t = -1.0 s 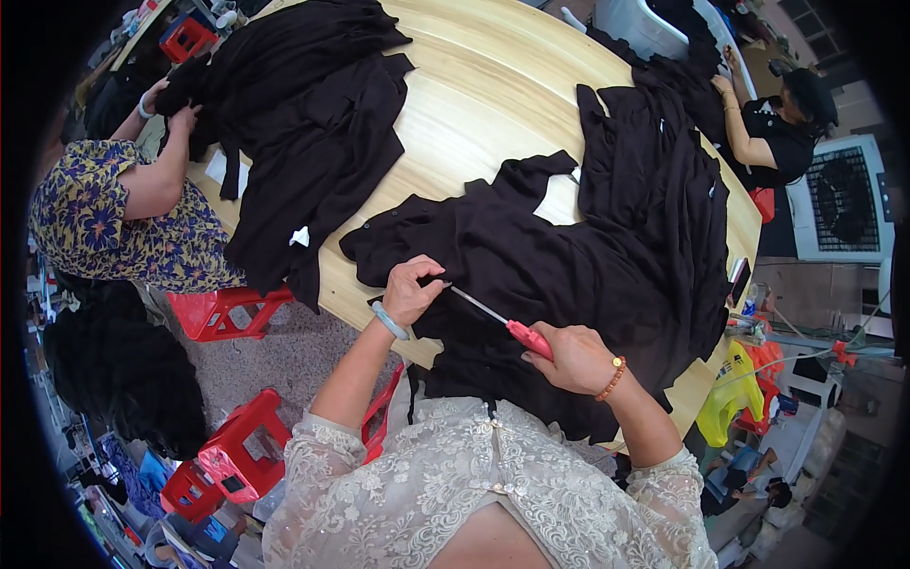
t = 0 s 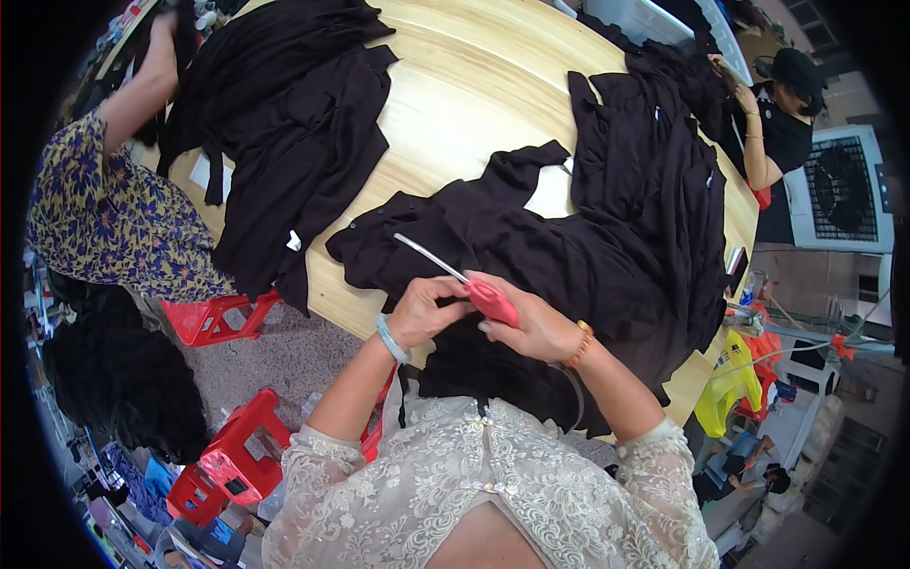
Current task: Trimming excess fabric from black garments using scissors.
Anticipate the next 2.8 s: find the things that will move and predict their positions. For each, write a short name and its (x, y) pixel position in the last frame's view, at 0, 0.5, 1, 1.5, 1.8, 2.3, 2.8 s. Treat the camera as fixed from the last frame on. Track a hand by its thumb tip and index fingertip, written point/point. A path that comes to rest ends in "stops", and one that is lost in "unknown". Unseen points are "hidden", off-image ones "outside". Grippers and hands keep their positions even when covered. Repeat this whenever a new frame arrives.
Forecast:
red-handled trimming tool: (481, 292) (489, 274) (530, 312) (534, 352) (530, 359) (529, 355) (591, 244)
black garment: (509, 277) (514, 283) (517, 288) (520, 290) (520, 293) (519, 293) (534, 347)
left hand: (466, 307)/(469, 297) (450, 324)/(447, 321) (447, 315)/(442, 313) (447, 314)/(441, 310) (447, 315)/(439, 312) (444, 316)/(437, 310) (415, 532)/(421, 518)
right hand: (484, 328)/(474, 282) (489, 306)/(497, 297) (528, 341)/(532, 321) (543, 379)/(552, 360) (541, 383)/(549, 361) (537, 382)/(546, 363) (583, 269)/(587, 246)

